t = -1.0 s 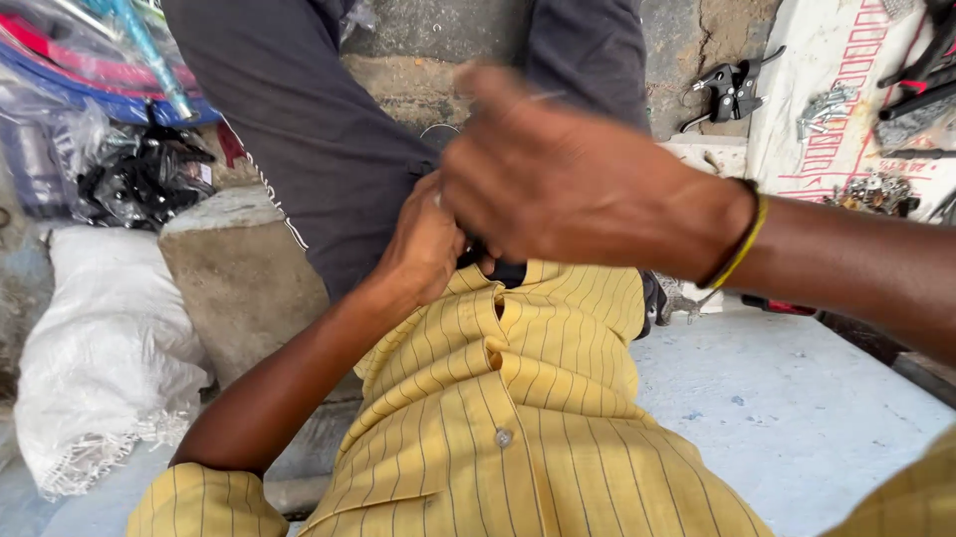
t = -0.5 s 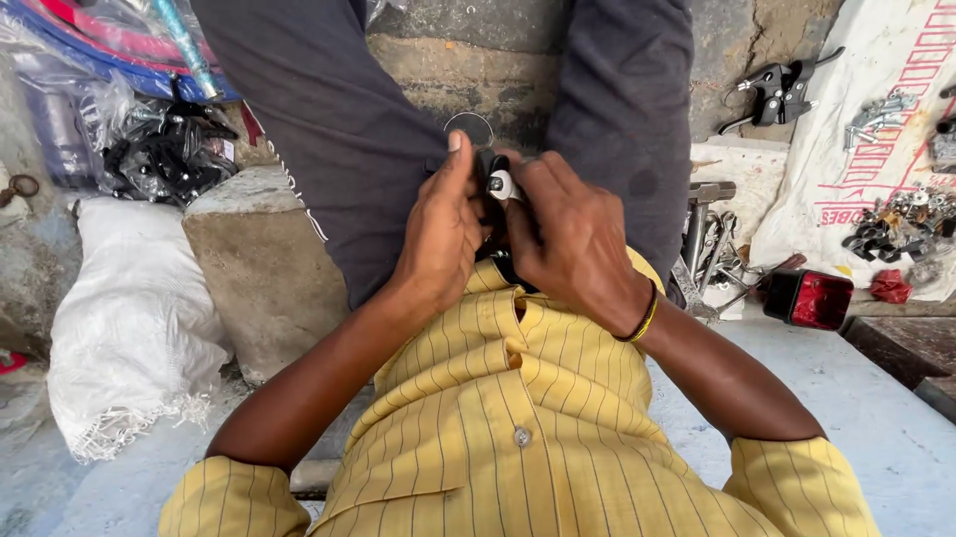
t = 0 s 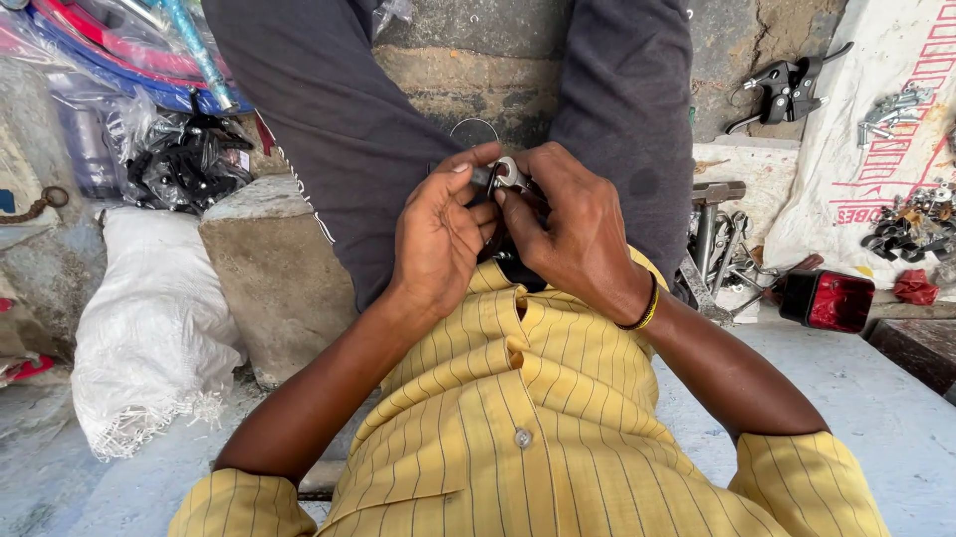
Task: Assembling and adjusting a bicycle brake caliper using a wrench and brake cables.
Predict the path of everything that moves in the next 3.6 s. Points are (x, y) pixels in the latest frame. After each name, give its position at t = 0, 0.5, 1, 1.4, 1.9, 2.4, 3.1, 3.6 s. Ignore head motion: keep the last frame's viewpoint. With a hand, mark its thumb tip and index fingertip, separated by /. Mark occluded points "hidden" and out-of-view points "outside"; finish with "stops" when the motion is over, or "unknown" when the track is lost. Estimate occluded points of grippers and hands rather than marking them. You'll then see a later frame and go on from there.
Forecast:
black brake lever: (490, 191) (517, 205) (509, 198) (496, 205) (481, 225) (512, 216) (504, 224) (476, 233)
small steel wrench: (514, 179) (574, 164) (534, 198) (605, 105) (523, 180) (538, 181) (559, 201) (535, 203)
left hand: (455, 167)/(497, 153) (468, 153)/(526, 197) (462, 153)/(519, 192) (461, 160)/(523, 182) (458, 163)/(516, 194) (467, 167)/(526, 191) (486, 184)/(541, 194) (491, 178)/(539, 197)
right hand: (509, 194)/(510, 171) (544, 191)/(543, 172) (517, 202)/(519, 187) (620, 116)/(613, 99) (536, 170)/(540, 171) (559, 184)/(544, 170) (574, 201)/(575, 192) (549, 206)/(562, 180)

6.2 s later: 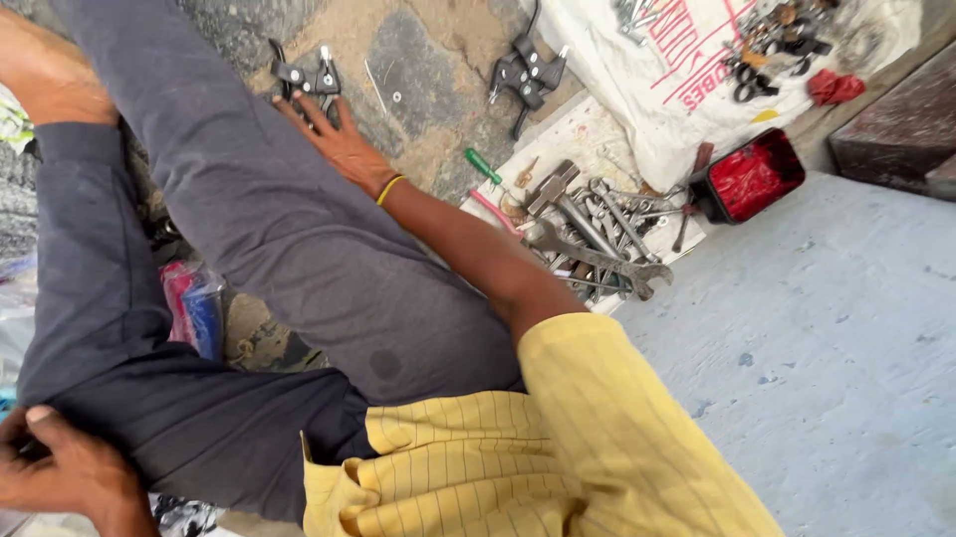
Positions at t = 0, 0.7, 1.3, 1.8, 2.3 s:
right hand: (313, 155)/(288, 127) (465, 148)/(470, 123) unknown

